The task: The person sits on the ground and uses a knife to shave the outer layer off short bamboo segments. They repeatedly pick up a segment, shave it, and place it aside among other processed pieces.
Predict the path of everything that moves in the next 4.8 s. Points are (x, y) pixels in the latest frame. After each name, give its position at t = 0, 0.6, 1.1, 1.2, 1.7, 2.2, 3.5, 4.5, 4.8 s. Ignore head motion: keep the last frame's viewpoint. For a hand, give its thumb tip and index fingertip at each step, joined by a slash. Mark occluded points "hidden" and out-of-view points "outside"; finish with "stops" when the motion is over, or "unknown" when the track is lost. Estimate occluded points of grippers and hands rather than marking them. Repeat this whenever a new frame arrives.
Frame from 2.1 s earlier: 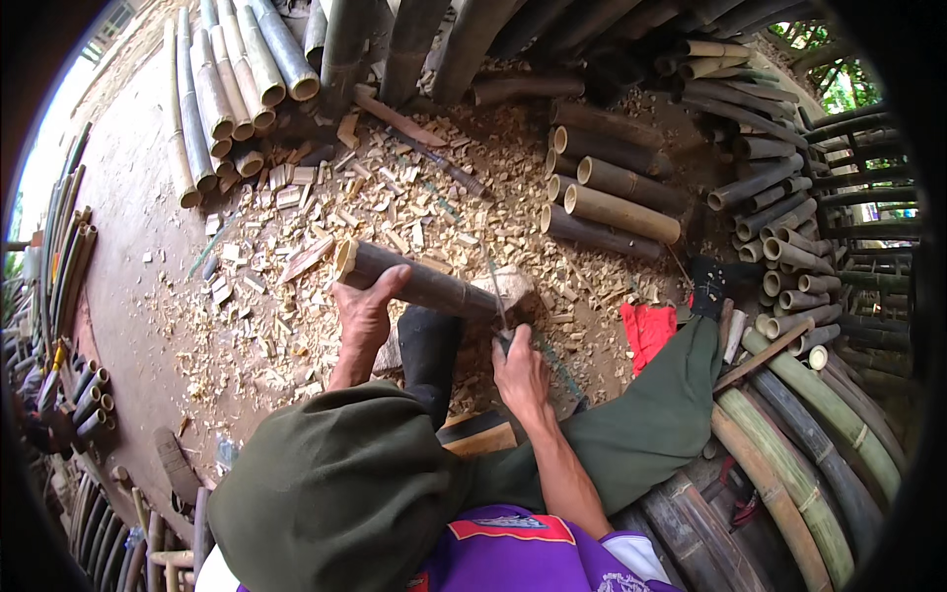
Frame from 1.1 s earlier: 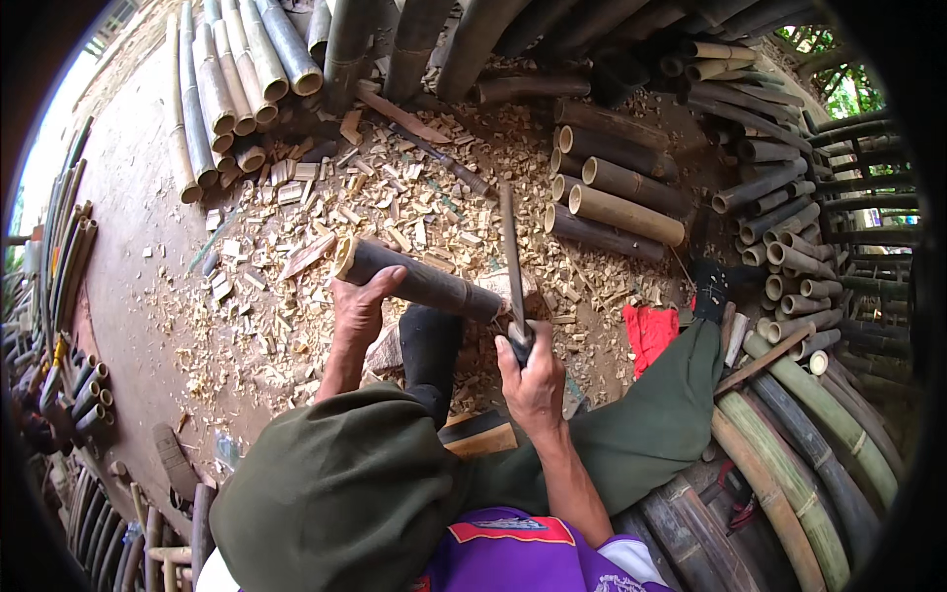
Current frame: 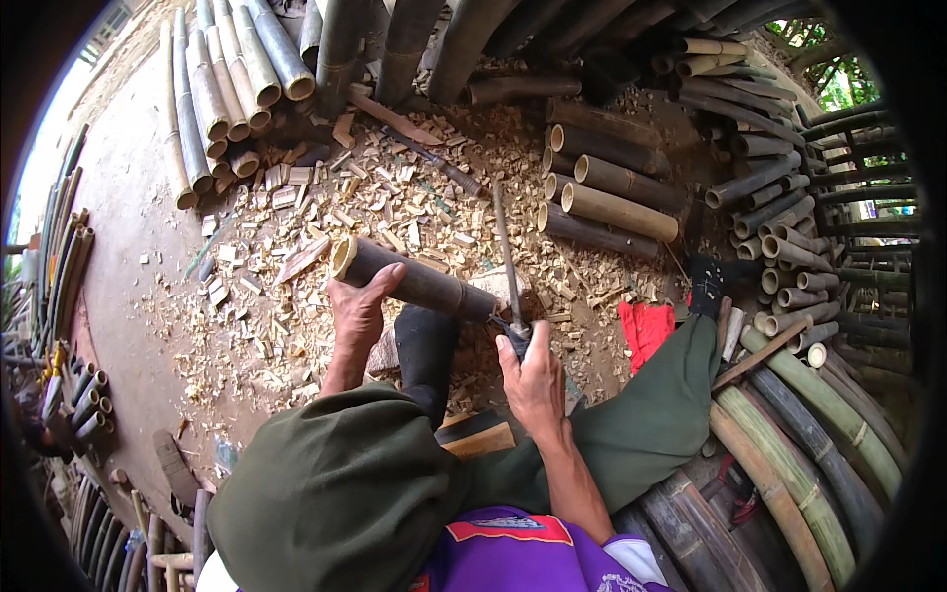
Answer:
long knife with black handle: (509, 272) (505, 297) (499, 282) (496, 275) (526, 271) (530, 290) (540, 252) (544, 317) (527, 313)
dark gray bamboo segment: (414, 281) (428, 282) (424, 283) (415, 286) (421, 290) (422, 295) (447, 315) (467, 216) (525, 74)
left hand: (399, 267)/(381, 247) (418, 273)/(390, 258) (411, 272)/(387, 242) (400, 272)/(378, 245) (403, 297)/(386, 251) (406, 305)/(383, 260) (453, 340)/(426, 290) (496, 253)/(466, 217) (507, 105)/(507, 59)
right hand: (503, 340)/(527, 337) (504, 344)/(524, 342) (503, 332)/(522, 329) (500, 335)/(521, 329) (508, 341)/(529, 332) (509, 342)/(526, 334) (519, 347)/(541, 336) (527, 362)/(537, 362) (511, 355)/(533, 350)

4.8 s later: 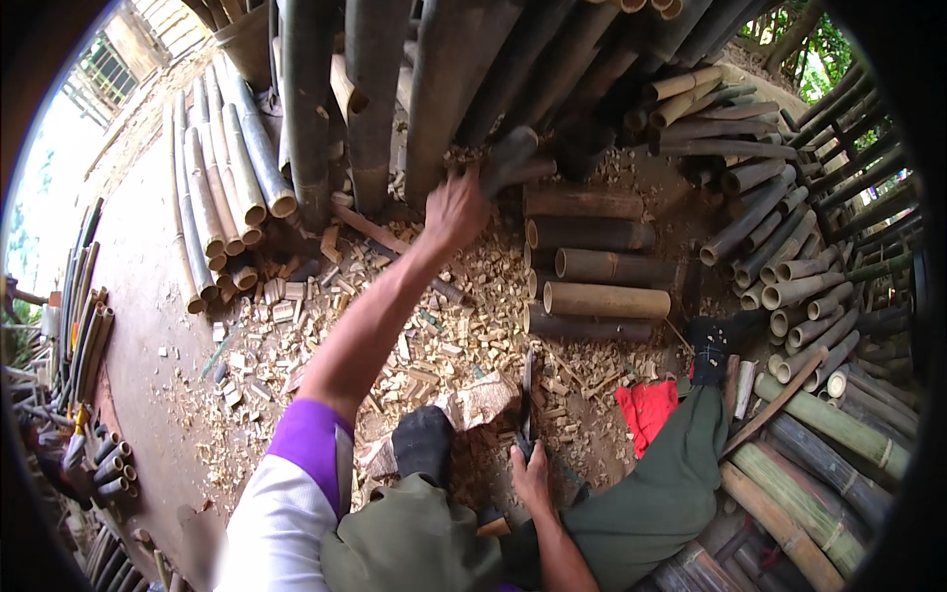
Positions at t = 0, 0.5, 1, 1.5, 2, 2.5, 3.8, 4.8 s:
long knife with black handle: (527, 406) (526, 400) (529, 398) (530, 407) (534, 396) (530, 410) (549, 404) (490, 395)
dark gray bamboo segment: (497, 166) (510, 198) stops
dark brown bamboo segment: (589, 327) (589, 327) (589, 327) (589, 327) (589, 327) (620, 337) (455, 257) (409, 391)
left hand: (481, 206)/(474, 156) (492, 340)/(482, 321) (554, 331)/(548, 315) (579, 323)/(539, 269) (579, 287)/(556, 244) (578, 340)/(568, 330) (442, 265)/(451, 233) (387, 355)/(377, 353)

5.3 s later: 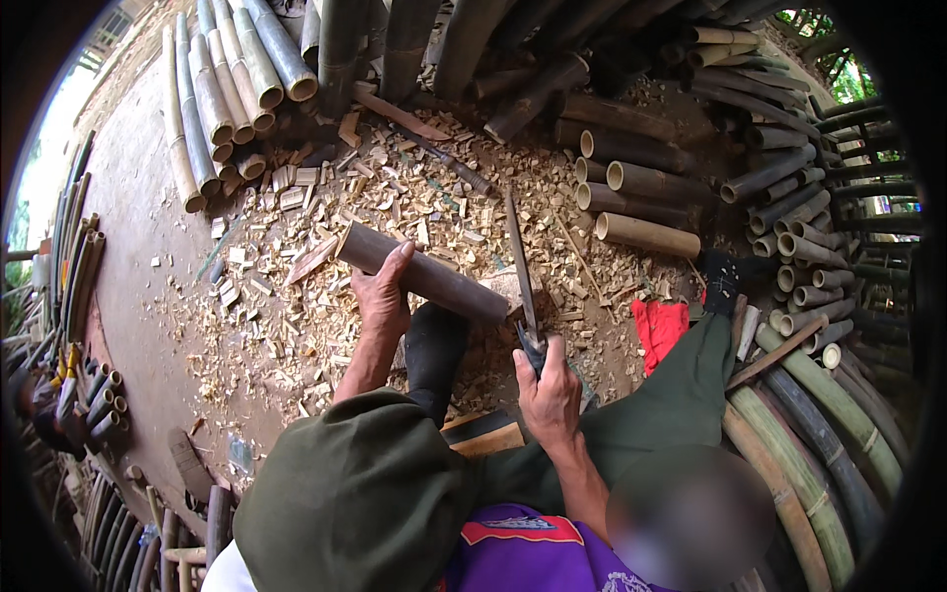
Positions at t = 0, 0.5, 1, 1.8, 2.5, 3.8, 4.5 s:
long knife with black handle: (522, 278) (521, 308) (512, 293) (507, 282) (514, 295) (523, 279) (503, 290)
left hand: (409, 249)/(393, 241) (419, 265)/(403, 251) (409, 258)/(394, 247) (413, 250)/(398, 243) (410, 262)/(395, 232) (399, 268)/(386, 237) (405, 249)/(389, 230)

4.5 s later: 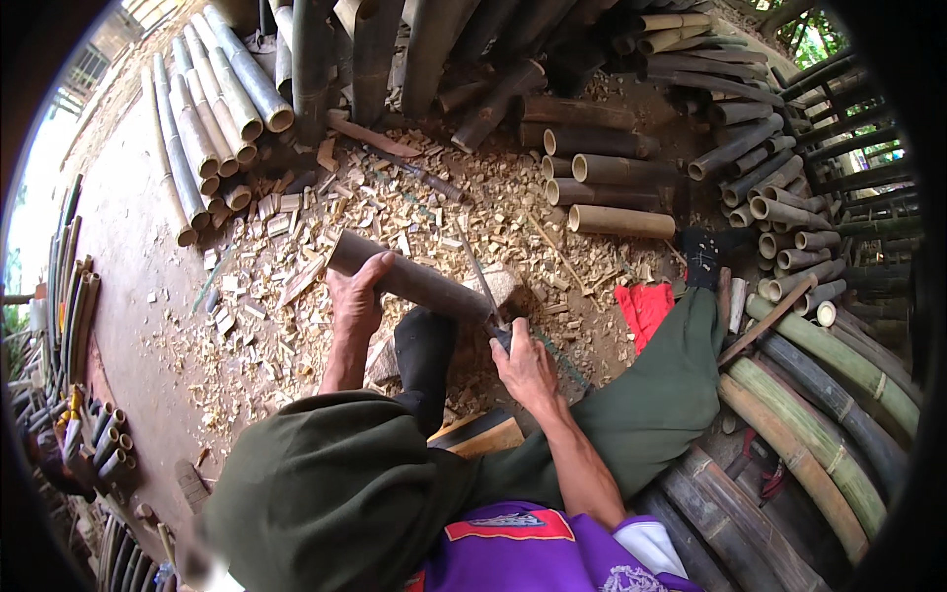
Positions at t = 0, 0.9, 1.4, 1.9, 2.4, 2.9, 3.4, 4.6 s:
long knife with black handle: (484, 289) (490, 268) (511, 288) (492, 281) (495, 276) (502, 265) (509, 307) (500, 291)
dark brown bamboo segment: (411, 280) (406, 281) (410, 282) (416, 278) (411, 279) (406, 283) (414, 287) (429, 258)
left hand: (385, 257)/(369, 243) (382, 256)/(362, 248) (389, 263)/(375, 256) (396, 258)/(385, 249) (395, 271)/(377, 245) (385, 264)/(368, 255) (398, 282)/(380, 254) (404, 252)/(380, 214)

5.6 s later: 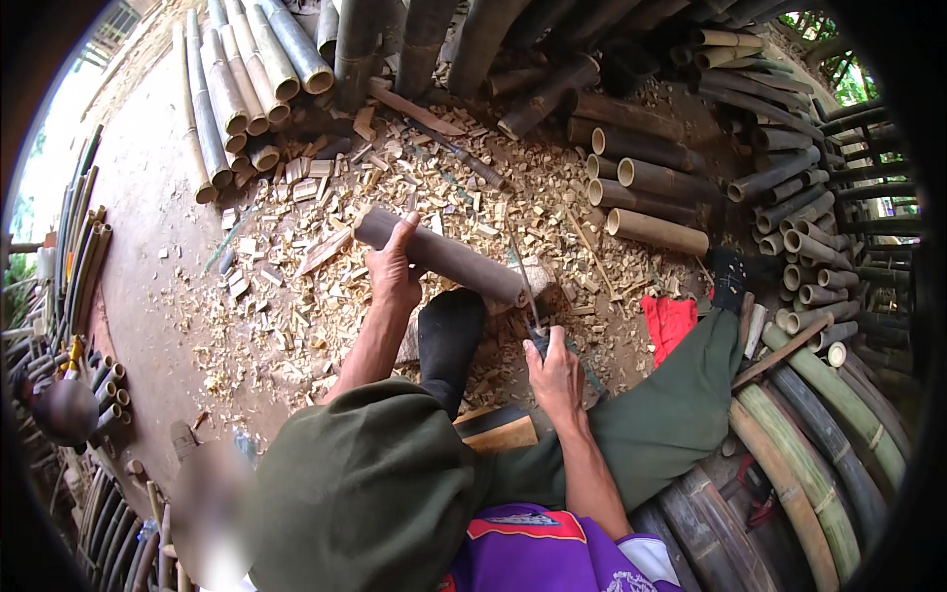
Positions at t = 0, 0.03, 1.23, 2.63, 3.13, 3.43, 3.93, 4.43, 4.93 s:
long knife with black handle: (528, 293) (526, 283) (508, 267) (525, 276) (526, 265) (517, 274) (512, 267) (551, 260) (554, 291)
left hand: (412, 219)/(403, 219) (413, 218)/(404, 219) (420, 237)/(412, 218) (435, 234)/(421, 217) (420, 235)/(407, 223) (431, 238)/(417, 228) (427, 250)/(411, 227) (424, 258)/(409, 228) (431, 244)/(419, 230)

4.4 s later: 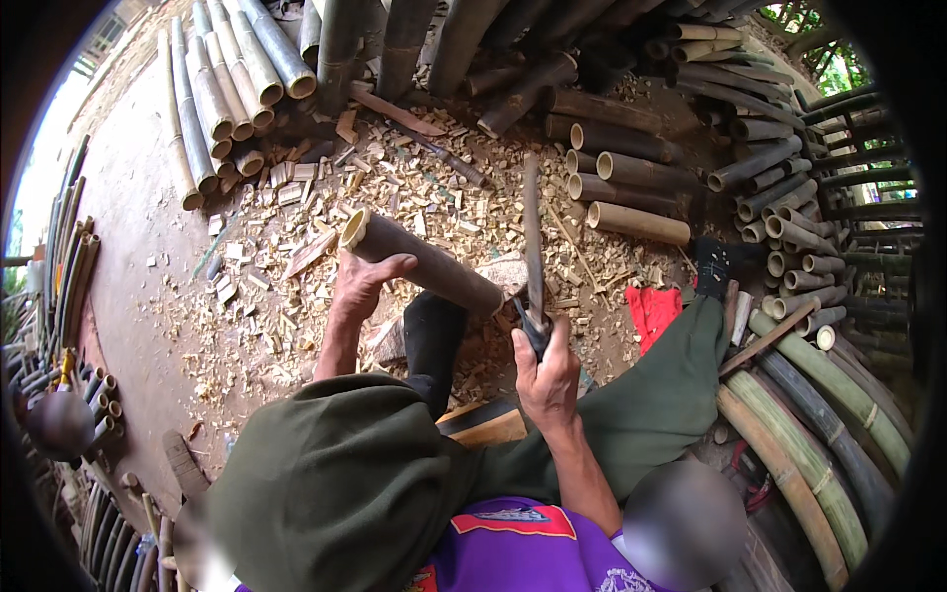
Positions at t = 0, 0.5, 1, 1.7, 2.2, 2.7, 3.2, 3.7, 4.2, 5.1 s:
long knife with black handle: (533, 255) (538, 286) (513, 288) (530, 297) (513, 281) (495, 262) (513, 253) (545, 274) (510, 288) (513, 289)
dark brown bamboo segment: (423, 263) (433, 263) (432, 261) (434, 259) (428, 258) (420, 258) (424, 262) (431, 262) (429, 268) (444, 273)
left hand: (408, 257)/(392, 229) (414, 243)/(403, 231) (404, 245)/(395, 228) (412, 238)/(397, 227) (405, 240)/(394, 228) (409, 240)/(395, 229) (410, 254)/(394, 237) (418, 248)/(405, 235) (417, 273)/(399, 231) (430, 300)/(428, 242)

